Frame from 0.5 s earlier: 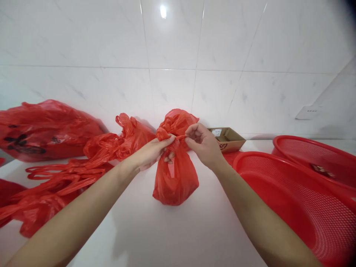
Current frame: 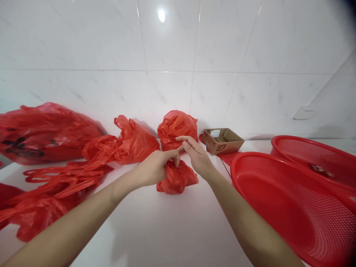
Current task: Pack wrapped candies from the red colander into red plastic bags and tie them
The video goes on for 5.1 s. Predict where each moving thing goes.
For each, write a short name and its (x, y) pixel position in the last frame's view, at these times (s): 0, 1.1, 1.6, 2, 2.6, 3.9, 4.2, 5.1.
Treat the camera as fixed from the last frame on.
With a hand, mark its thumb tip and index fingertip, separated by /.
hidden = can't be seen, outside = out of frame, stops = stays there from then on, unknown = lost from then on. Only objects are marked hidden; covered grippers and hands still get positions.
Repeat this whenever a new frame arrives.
small red plastic bag of candies: (176, 178) (176, 180) (178, 178) (180, 184) (181, 179) (183, 181) (184, 180) outside
left hand: (166, 169)/(175, 168) (161, 165)/(164, 171) (152, 172)/(153, 186) (172, 167)/(174, 174) (169, 167)/(169, 167) (167, 166)/(169, 172) (165, 163)/(166, 160) (43, 254)/(58, 242)
right hand: (183, 143)/(176, 141) (200, 151)/(203, 160) (200, 152)/(205, 162) (184, 176)/(188, 169) (196, 166)/(194, 163) (205, 161)/(204, 166) (209, 160)/(209, 164) (204, 164)/(206, 165)

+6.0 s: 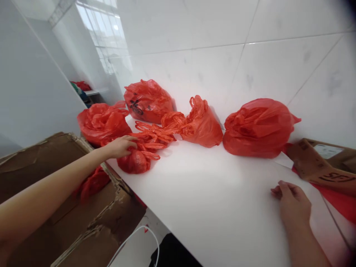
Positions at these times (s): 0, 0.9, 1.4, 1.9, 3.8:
small red plastic bag of candies: (131, 160) (98, 180) (84, 189) (75, 184) hidden
small red plastic bag of candies: (139, 153) (139, 153) (139, 153) (139, 153) (92, 180)
right hand: (276, 182)/(280, 184) (114, 215)/(114, 196) (116, 213)/(116, 194) (114, 213)/(116, 193) (113, 213)/(115, 194)

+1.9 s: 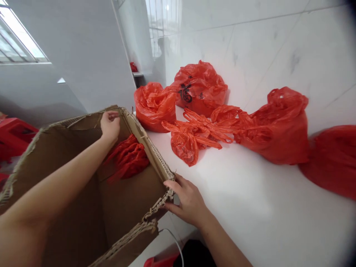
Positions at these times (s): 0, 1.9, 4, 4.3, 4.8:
small red plastic bag of candies: (185, 146) (134, 156) hidden hidden hidden
small red plastic bag of candies: (201, 136) (201, 136) hidden (145, 167) hidden
left hand: (126, 119)/(125, 114) (140, 144)/(138, 141) unknown

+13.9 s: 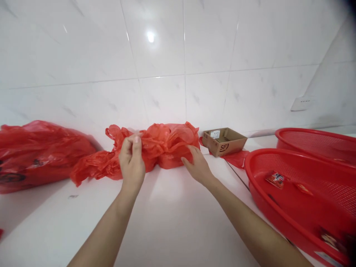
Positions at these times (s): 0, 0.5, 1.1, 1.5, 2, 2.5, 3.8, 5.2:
thin red plastic bag with loose handles: (149, 147) (134, 161) (181, 186) (183, 201) (182, 208) (205, 209) (184, 191) (193, 210)
left hand: (140, 137)/(146, 138) (128, 166)/(129, 172) (162, 181)/(163, 187) (159, 181)/(156, 185) (156, 182)/(159, 184) (203, 223)/(198, 212) (169, 198)/(171, 186) unknown
right hand: (184, 156)/(185, 143) (192, 162)/(192, 150) (184, 166)/(183, 155) (202, 176)/(201, 176) (219, 164)/(221, 165) (220, 164)/(215, 157) (205, 184)/(197, 179) (214, 224)/(196, 207)

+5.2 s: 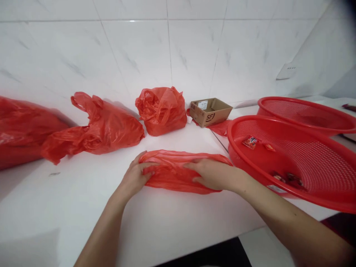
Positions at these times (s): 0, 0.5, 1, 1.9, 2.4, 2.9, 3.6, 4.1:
thin red plastic bag with loose handles: (178, 172) (192, 174) (201, 192) (200, 179) (204, 182) (204, 183) (204, 181) (200, 181)
pair of red patterned wrapped candies: (251, 142) (251, 142) (251, 142) (251, 142) (252, 136) (252, 129) (194, 176) (194, 176)
right hand: (196, 179)/(181, 169) (221, 143)/(209, 129) (241, 160)/(233, 155) (197, 149)/(197, 142) unknown

